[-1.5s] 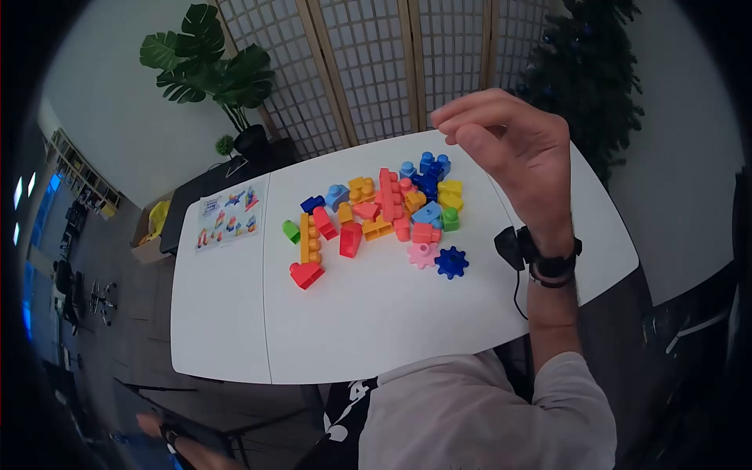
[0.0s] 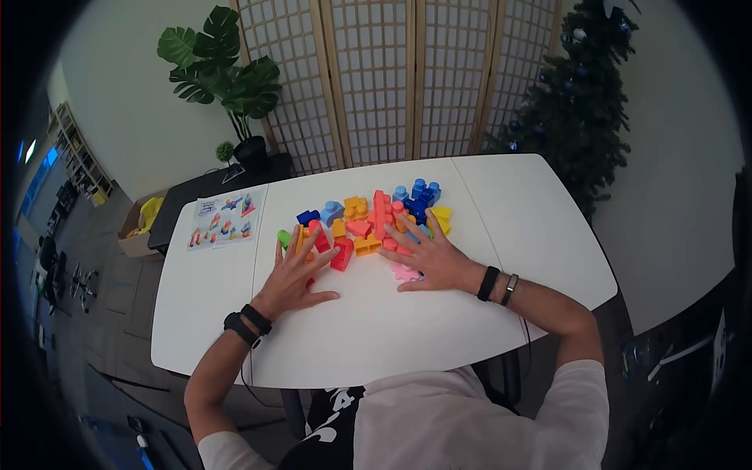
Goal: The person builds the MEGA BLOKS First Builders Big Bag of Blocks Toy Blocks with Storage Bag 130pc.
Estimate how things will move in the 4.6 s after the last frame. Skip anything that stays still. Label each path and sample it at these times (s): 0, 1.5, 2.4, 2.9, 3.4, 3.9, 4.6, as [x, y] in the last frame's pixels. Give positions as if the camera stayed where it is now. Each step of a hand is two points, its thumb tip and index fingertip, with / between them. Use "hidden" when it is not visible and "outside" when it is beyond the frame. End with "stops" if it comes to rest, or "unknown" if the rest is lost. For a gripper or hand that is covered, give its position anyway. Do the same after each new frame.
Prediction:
red sloped block: [308, 282] [298, 252] [313, 268] [320, 268] stops
red two-stud block: [318, 236] [300, 215] [301, 212] [301, 212] [307, 216] [304, 194] [371, 245]
red sloped block: [342, 253] [315, 229] stops
long coral four-stud block: [382, 213] [399, 189] [392, 180] stops
long orange four-stud block: [303, 244] [285, 223] [274, 222] stops
lime green block: [284, 239] [274, 217] [277, 239] stops
small dark blue block: [308, 217] [289, 204] stops
light blue rounded block: [331, 211] [306, 195] stops
orange single-stud block: [338, 228] [312, 209] stops
orange two-stud block: [367, 244] [330, 205] stops
orange two-stud block: hidden [393, 219] [381, 212] [385, 205] stops
pink gear block: [405, 271] [407, 233] hidden hidden [397, 225] [398, 224] [401, 217]
dark blue gear block: hidden [423, 248] hidden hidden [413, 236] [415, 231] [426, 233]
yellow block: [441, 217] [464, 217] stops
left hand: [338, 297]/[337, 248] [321, 256]/[301, 212] [310, 269]/[302, 253] [319, 230]/[305, 222] [323, 220]/[301, 198] [297, 198]/[287, 181] [324, 241]/[315, 226]
right hand: [398, 287]/[380, 247] [403, 258]/[402, 210] [380, 236]/[382, 218] [370, 248]/[372, 243] [401, 245]/[391, 213] [393, 235]/[387, 204] [376, 254]/[375, 238]

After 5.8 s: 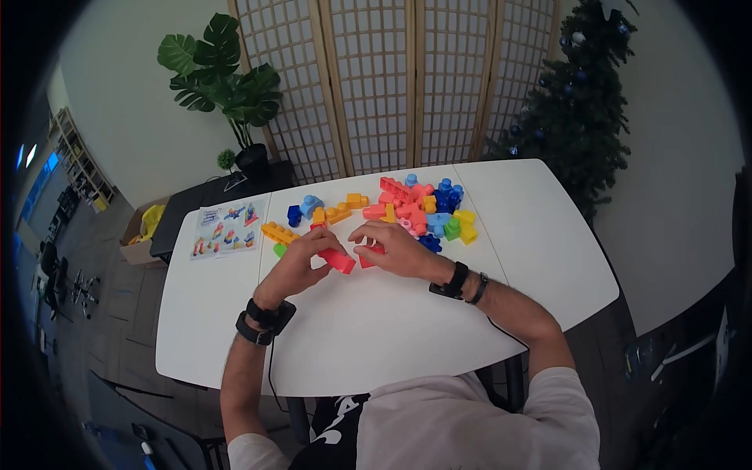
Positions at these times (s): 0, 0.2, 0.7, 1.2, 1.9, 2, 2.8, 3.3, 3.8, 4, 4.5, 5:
red sloped block: [321, 235] [321, 235] [321, 235] [321, 235] [321, 235] [320, 234] [318, 227] [355, 220] [399, 241] [394, 247] [392, 260] [399, 261]
left hand: [333, 266]/[340, 249] [332, 262]/[346, 251] [346, 262]/[345, 228] [343, 269]/[346, 247] [360, 260]/[361, 237] [355, 242]/[353, 221] [319, 209]/[308, 203] [341, 211]/[340, 193] [355, 269]/[351, 247] [356, 267]/[352, 248] [358, 275]/[355, 256] [359, 278]/[359, 256]
right hand: [357, 250]/[353, 238] [354, 259]/[345, 229] [352, 259]/[349, 232] [374, 259]/[369, 234] [363, 258]/[356, 239] [343, 279]/[334, 262] [312, 359]/[294, 354] [359, 213]/[363, 191] [399, 247]/[394, 231] [394, 255]/[388, 241] [387, 270]/[383, 253] [393, 221]/[392, 204]

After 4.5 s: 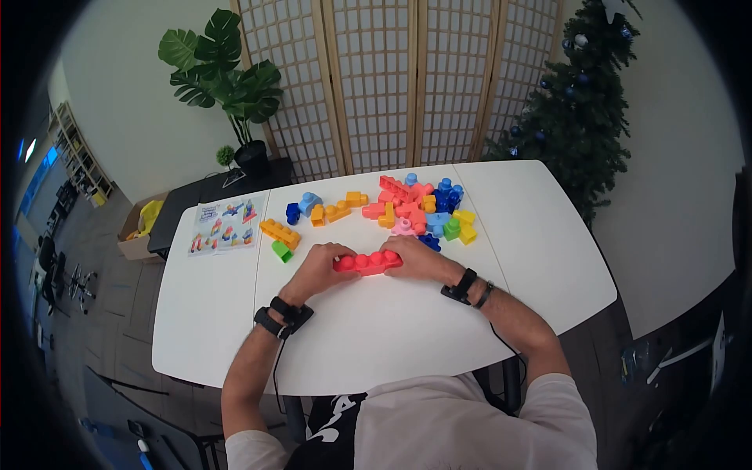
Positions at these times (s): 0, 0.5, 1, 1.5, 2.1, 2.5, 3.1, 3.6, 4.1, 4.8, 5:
red sloped block: [345, 266] [346, 268] [350, 270] [345, 275] [345, 275] [345, 275] [345, 275] [345, 275] [345, 275] [345, 289] [345, 290]
red two-stud block: [369, 264] [371, 265] [374, 267] [374, 270] [374, 270] [374, 270] [374, 270] [374, 270] [374, 270] [375, 287] [376, 288]
red sloped block: [391, 260] [398, 261] [403, 261] [402, 262] [402, 262] [402, 262] [402, 262] [402, 262] [400, 271] [398, 281] [401, 280]
long coral four-stud block: [395, 187] [395, 187] [393, 186] [391, 187] [390, 187] [379, 195] [363, 207] [371, 258] [373, 264] [374, 275] [374, 276]
long orange four-stud block: [280, 233] [280, 233] [280, 233] [282, 234] [303, 234] [300, 235] [299, 235] [297, 235] [297, 235] [300, 236] [302, 239]
left hand: [356, 274]/[353, 254] [358, 277]/[358, 255] [366, 281]/[364, 259] [300, 235]/[267, 210] [322, 246]/[290, 218] [313, 231]/[283, 205] [336, 231]/[322, 193] [349, 268]/[353, 253] [350, 270]/[353, 254] [308, 230]/[285, 209] [311, 244]/[280, 220]
right hand: [386, 270]/[382, 253] [392, 221]/[392, 203] [405, 196]/[412, 190] [407, 192]/[412, 185] [402, 195]/[411, 188] [396, 206]/[397, 197] [386, 212]/[378, 191] [394, 261]/[388, 244] [395, 266]/[387, 249] [396, 280]/[387, 263] [396, 281]/[387, 263]

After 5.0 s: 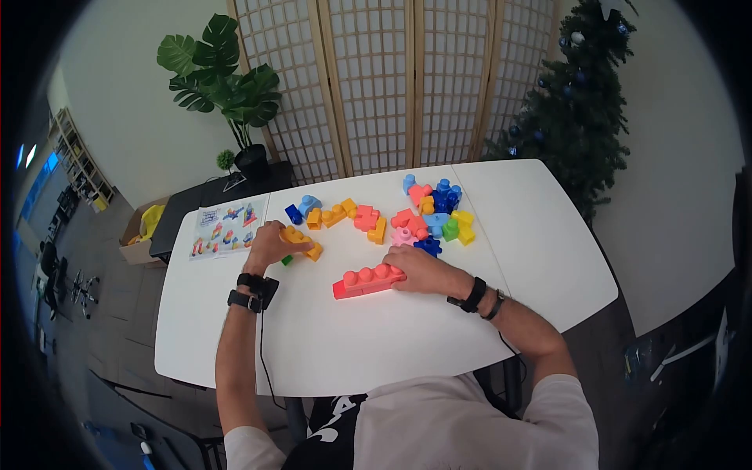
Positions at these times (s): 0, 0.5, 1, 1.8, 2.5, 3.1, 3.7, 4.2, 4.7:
long orange four-stud block: [302, 242] [349, 245] [373, 268] [373, 262] stops
coral single-stud block: [364, 222] [364, 222] [364, 222] [364, 222] [365, 229] [337, 230] [350, 260] stops
coral single-stud block: [417, 227] [417, 227] [417, 227] [414, 224] [400, 217] [381, 228] [369, 254] [365, 259] [364, 260]
left hand: [311, 246]/[280, 223] [343, 244]/[333, 230] [358, 305]/[354, 266] [349, 229]/[345, 211] [358, 233]/[356, 223] [330, 227]/[331, 215] [351, 265]/[353, 253] stops
right hand: [395, 283]/[387, 265] [378, 254]/[382, 229] [398, 291]/[388, 261] [411, 232]/[424, 226] [410, 220]/[413, 208] [386, 224]/[384, 208] [372, 250]/[376, 245] [366, 261]/[373, 257] [369, 258]/[374, 256]

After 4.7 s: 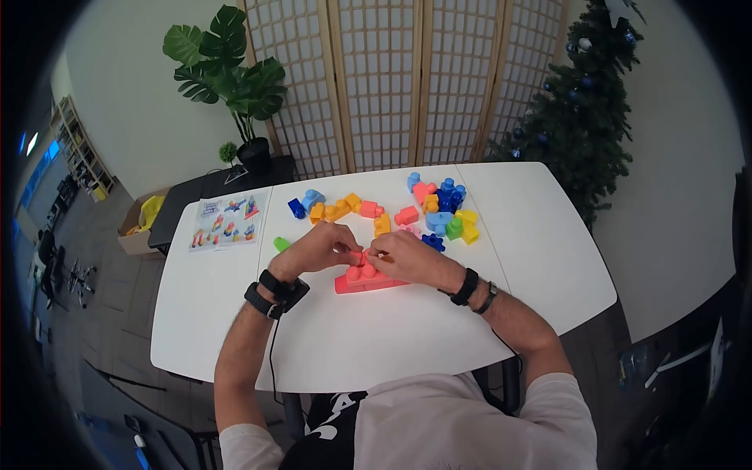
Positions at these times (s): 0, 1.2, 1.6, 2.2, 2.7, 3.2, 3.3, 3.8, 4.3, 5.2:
coral single-stud block: [371, 209] [368, 212] [380, 232] [385, 249] stops
coral single-stud block: [407, 215] [408, 206] [408, 219] [402, 237] [398, 248] [396, 247] [393, 249] hidden hidden [396, 248]
left hand: [355, 261]/[359, 249] [365, 216]/[370, 208] [380, 234]/[379, 221] [383, 255]/[383, 244] [381, 255]/[377, 244] [360, 302]/[357, 233] [360, 300]/[358, 236] [364, 286]/[360, 250] [369, 285]/[360, 251] [325, 218]/[333, 204]
right hand: [373, 254]/[378, 253] [404, 208]/[402, 200] [406, 218]/[409, 210] [405, 234]/[409, 226] [400, 250]/[405, 242] [401, 291]/[395, 229] [394, 293]/[384, 230] [392, 280]/[381, 247] [391, 283]/[379, 245] [417, 198]/[415, 190]

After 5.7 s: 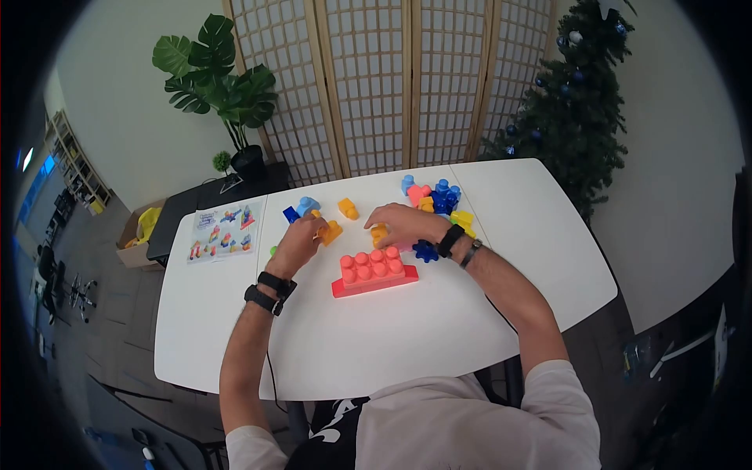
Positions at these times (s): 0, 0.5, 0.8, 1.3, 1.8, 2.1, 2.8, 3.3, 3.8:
orange two-stud block: [330, 233] [326, 240] [339, 234] [363, 262] stops
orange two-stud block: [378, 235] [385, 215] [393, 216] [389, 231] [378, 259] stops
left hand: [320, 235]/[326, 226] [324, 245]/[323, 222] [340, 243]/[331, 221] [365, 273]/[360, 247] [365, 278]/[360, 246] [367, 279]/[360, 242] [369, 280]/[362, 244] [371, 285]/[364, 242] [323, 223]/[312, 207]
right hand: [379, 241]/[370, 225] [383, 226]/[377, 205] [392, 226]/[384, 199] [389, 244]/[381, 216] [381, 275]/[370, 244] [380, 279]/[372, 246] [376, 280]/[368, 247] [375, 282]/[366, 246] [352, 218]/[356, 206]

